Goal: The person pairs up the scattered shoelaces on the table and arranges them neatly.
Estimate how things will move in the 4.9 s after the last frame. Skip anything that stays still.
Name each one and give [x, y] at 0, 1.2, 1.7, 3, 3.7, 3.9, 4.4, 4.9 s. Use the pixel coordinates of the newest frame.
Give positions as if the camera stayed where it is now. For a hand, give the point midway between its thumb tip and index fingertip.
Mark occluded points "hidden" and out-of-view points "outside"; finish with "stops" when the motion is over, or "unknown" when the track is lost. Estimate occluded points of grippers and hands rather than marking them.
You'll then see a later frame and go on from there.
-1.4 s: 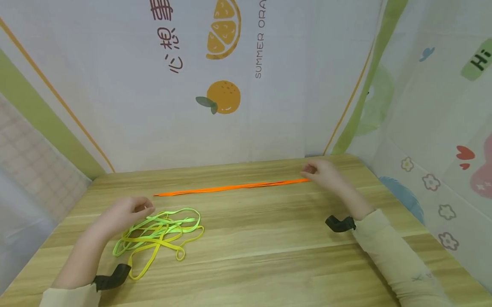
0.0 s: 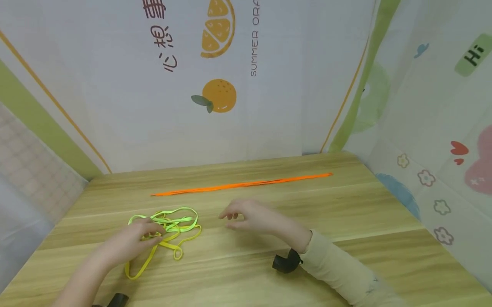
yellow shoelace: [172, 244] [171, 247] [171, 250] [176, 244] [181, 234] [187, 232] [200, 224] [207, 219]
left hand: [161, 240] [162, 253] [160, 255] [151, 256] [151, 248] [152, 246] [149, 242] [145, 241]
right hand: [220, 223] [192, 245] [190, 244] [206, 243] [223, 230] [229, 226] [247, 216] [262, 208]

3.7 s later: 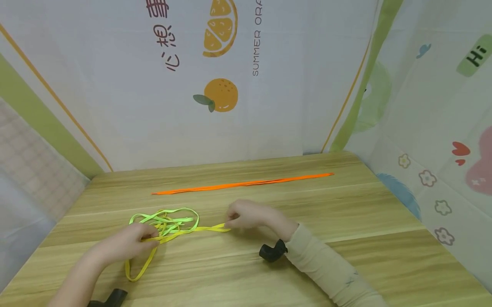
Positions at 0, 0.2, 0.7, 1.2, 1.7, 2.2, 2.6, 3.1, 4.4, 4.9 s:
yellow shoelace: [183, 233] [188, 230] [201, 223] [208, 218] [216, 211] [223, 205] [228, 202] [234, 198] [241, 195] [242, 194]
left hand: [153, 246] [154, 245] [151, 241] [147, 239] [143, 235] [140, 227] [140, 223] [139, 215] [141, 211] [143, 211]
right hand: [225, 229] [230, 225] [248, 216] [263, 208] [280, 196] [293, 190] [304, 188] [318, 185] [332, 183] [333, 181]

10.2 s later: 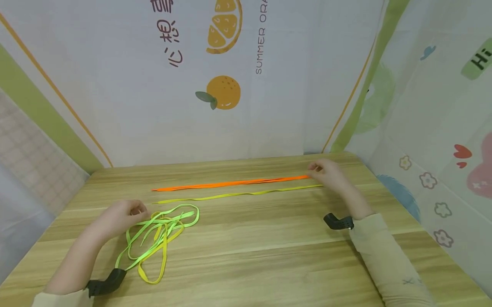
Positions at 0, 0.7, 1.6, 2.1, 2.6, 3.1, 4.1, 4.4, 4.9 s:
left hand: [145, 217] [142, 237] [147, 266] [141, 272] [140, 272] [140, 274] [140, 276] stops
right hand: [304, 172] [274, 185] [223, 216] [192, 235] [173, 244] [167, 251] [167, 260] [168, 264] [177, 263]

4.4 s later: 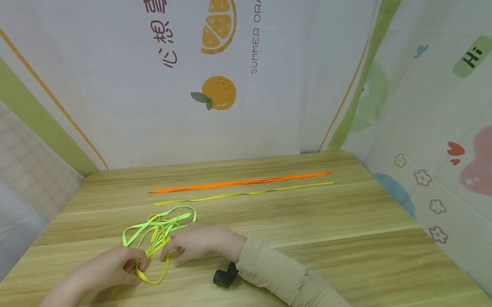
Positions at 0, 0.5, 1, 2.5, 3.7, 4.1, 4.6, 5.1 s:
yellow shoelace: [165, 269] [161, 272] [158, 263] [180, 242] [203, 227] [211, 223] [218, 219] [227, 212]
left hand: [137, 279] [135, 281] [126, 278] [117, 271] [118, 262] [119, 258] [115, 252] [123, 239]
right hand: [165, 267] [174, 265] [177, 258] [219, 230] [267, 207] [283, 200] [297, 197] [313, 192]

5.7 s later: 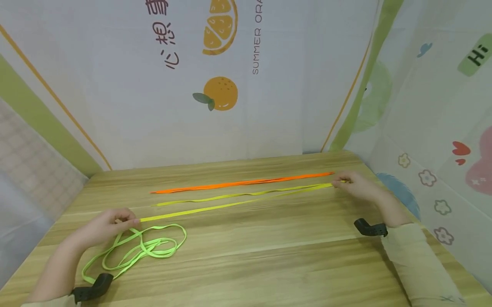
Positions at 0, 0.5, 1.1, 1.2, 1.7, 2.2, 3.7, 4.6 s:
yellow shoelace: [237, 203] [241, 197] [243, 197] stops
left hand: [134, 226] [136, 218] [143, 212] [143, 212] [144, 211] [146, 208] [145, 206] [143, 205]

